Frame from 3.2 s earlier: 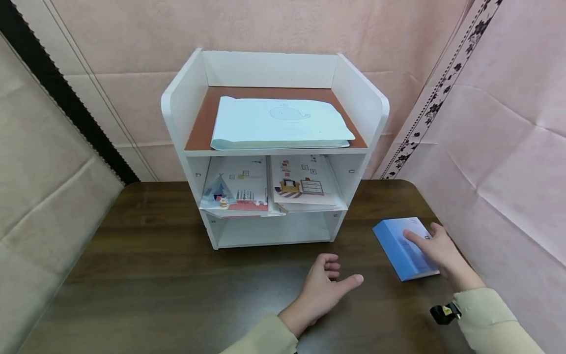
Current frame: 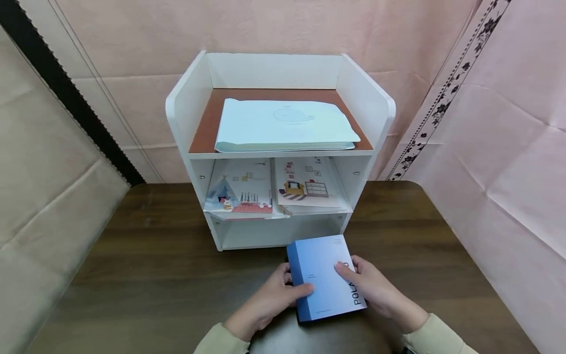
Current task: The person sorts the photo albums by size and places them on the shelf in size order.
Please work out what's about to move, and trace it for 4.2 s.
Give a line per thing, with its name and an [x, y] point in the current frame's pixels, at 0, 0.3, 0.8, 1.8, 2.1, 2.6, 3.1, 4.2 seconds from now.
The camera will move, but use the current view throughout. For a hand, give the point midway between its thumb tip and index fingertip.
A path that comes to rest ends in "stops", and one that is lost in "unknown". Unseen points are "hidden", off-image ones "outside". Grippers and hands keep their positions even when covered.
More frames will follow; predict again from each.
blue Polaroid photo album: [325, 278] [314, 276] [301, 269] [284, 258] [285, 255] [276, 248] [259, 241] hidden
left hand: [304, 274] [293, 270] [280, 260] [261, 254] [261, 254] [255, 254] [240, 250] unknown
right hand: [335, 264] [325, 262] [313, 265] [301, 268] [302, 265] [294, 259] [275, 255] unknown

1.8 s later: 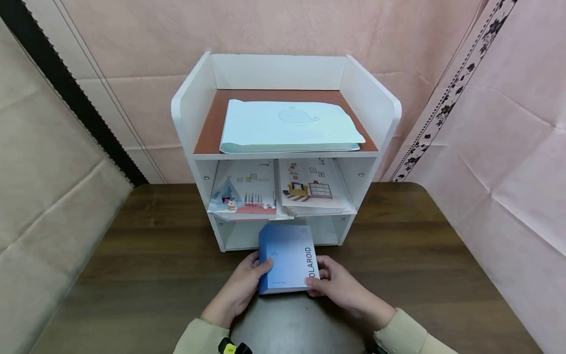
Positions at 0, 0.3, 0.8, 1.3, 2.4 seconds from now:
blue Polaroid photo album: [287, 259] [288, 256] [279, 249] [263, 242] hidden
left hand: [264, 255] [264, 255] [258, 255] [243, 251] unknown
right hand: [305, 269] [306, 266] [297, 260] [278, 256] unknown

